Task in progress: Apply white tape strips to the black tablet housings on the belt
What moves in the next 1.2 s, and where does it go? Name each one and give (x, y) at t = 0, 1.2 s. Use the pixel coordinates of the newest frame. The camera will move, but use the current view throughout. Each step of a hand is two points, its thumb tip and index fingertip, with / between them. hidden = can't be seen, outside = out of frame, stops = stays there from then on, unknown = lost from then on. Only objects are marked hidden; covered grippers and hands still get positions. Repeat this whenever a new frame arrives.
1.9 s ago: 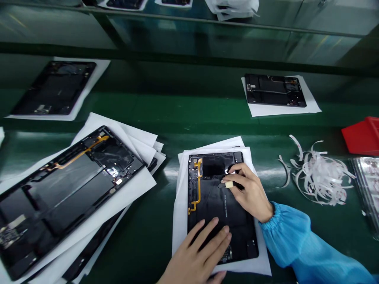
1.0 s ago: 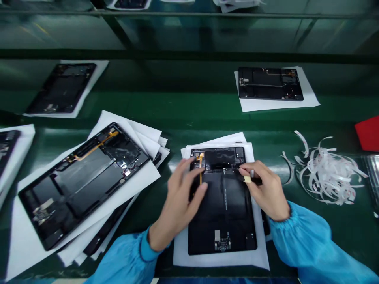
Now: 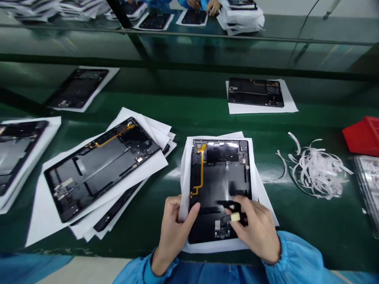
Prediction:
black tablet housing on white sheet: (220, 191) (167, 70)
black tweezers with cream tape: (235, 215) (375, 207)
left hand: (193, 203)/(184, 209) (148, 59)/(144, 68)
right hand: (231, 210)/(230, 201) (365, 189)/(344, 181)

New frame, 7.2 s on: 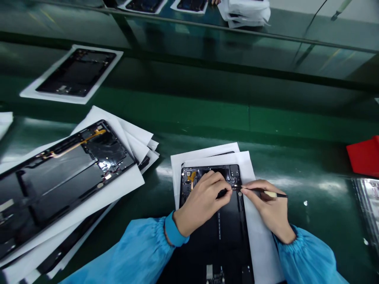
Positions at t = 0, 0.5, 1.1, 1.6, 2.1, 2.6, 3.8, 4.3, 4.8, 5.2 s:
black tweezers with cream tape: (263, 192) (261, 194) (274, 186) (220, 192) outside outside outside (258, 234) (317, 233) (250, 245)
thin black flex cable strip: (219, 223) (219, 223) (219, 223) (219, 223) (217, 268) outside (233, 281) (229, 266) (225, 252) (223, 242)
white backing strip: hidden hidden hidden hidden (218, 264) outside (233, 277) (235, 239) (298, 196) (291, 198)
left hand: (229, 191)/(230, 195) (228, 189)/(228, 192) (228, 188)/(231, 190) (204, 261)/(208, 264) outside outside outside unknown
right hand: (243, 188)/(245, 189) (242, 192)/(243, 194) (273, 181)/(262, 187) (218, 193)/(216, 195) outside outside outside (268, 235)/(249, 226) (322, 233)/(308, 211) (236, 235)/(234, 213)

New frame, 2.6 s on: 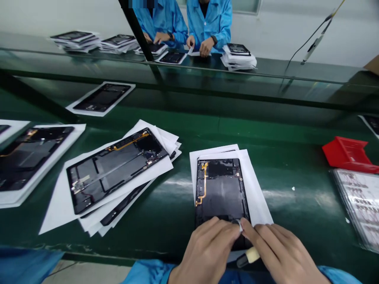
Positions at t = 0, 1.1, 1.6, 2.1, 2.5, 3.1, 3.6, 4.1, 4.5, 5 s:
black tweezers with cream tape: (251, 256) (252, 258) (255, 204) (304, 211) (248, 202) (234, 181) (230, 182) stops
thin black flex cable strip: (237, 224) (237, 220) (234, 212) (231, 204) (229, 199) stops
white backing strip: (239, 225) (237, 219) (239, 213) (288, 186) (280, 183) stops
right hand: (261, 251)/(240, 227) (258, 245)/(239, 223) (262, 204)/(248, 198) (307, 210)/(296, 195) (239, 198)/(236, 184) (221, 184)/(223, 183) (225, 182)/(222, 183) (227, 182)/(223, 183) stops

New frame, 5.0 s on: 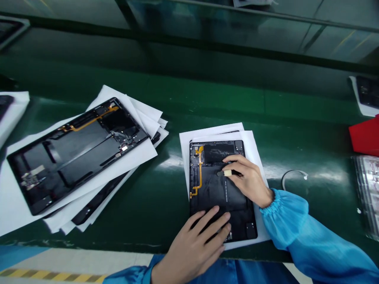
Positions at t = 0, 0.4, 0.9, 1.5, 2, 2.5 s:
black tweezers with cream tape: (229, 173) (230, 173) (229, 173) (248, 161) (248, 165) (237, 258)
left hand: (227, 245)/(231, 228) (227, 245)/(229, 226) (227, 244)/(230, 225) (226, 210)/(226, 180) (226, 194)/(225, 167) (192, 187)/(188, 169)
right hand: (230, 171)/(222, 172) (231, 171)/(222, 172) (230, 171)/(222, 173) (237, 158)/(236, 157) (241, 171)/(237, 170) (232, 238)/(231, 214)

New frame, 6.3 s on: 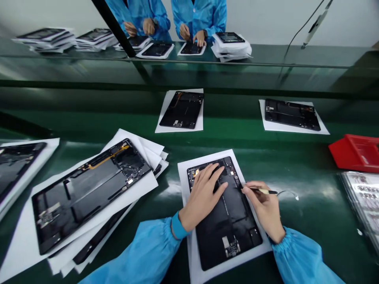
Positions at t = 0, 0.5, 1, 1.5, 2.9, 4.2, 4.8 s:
black tweezers with cream tape: (259, 190) (257, 201) (254, 175) (254, 177) (256, 182) stops
left hand: (224, 183)/(225, 168) (231, 179)/(234, 178) (224, 182)/(227, 185) stops
right hand: (244, 189)/(245, 190) (242, 197)/(242, 200) (242, 173)/(243, 175) (242, 176)/(241, 178) (244, 180)/(243, 184) (243, 183)/(242, 184) (242, 184)/(242, 185)

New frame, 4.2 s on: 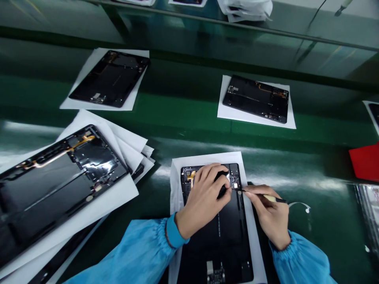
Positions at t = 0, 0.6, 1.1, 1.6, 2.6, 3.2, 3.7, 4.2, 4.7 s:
black tweezers with cream tape: (263, 196) (264, 197) (265, 193) (281, 191) outside outside (256, 256) (321, 237) (246, 253)
thin black flex cable strip: (219, 224) (219, 224) (219, 224) (219, 224) (221, 266) (227, 259) outside (212, 249) (217, 218)
white backing strip: hidden hidden hidden hidden outside outside (234, 261) (314, 209) (310, 220)
left hand: (226, 186)/(227, 190) (225, 187)/(227, 191) (227, 187)/(227, 191) (227, 187)/(229, 188) outside outside outside outside (219, 195)/(216, 195)
right hand: (248, 192)/(247, 194) (248, 194)/(248, 196) (249, 191)/(248, 191) (274, 189)/(265, 190) outside outside (264, 251)/(244, 236) (328, 240)/(312, 218) (244, 237)/(228, 225)

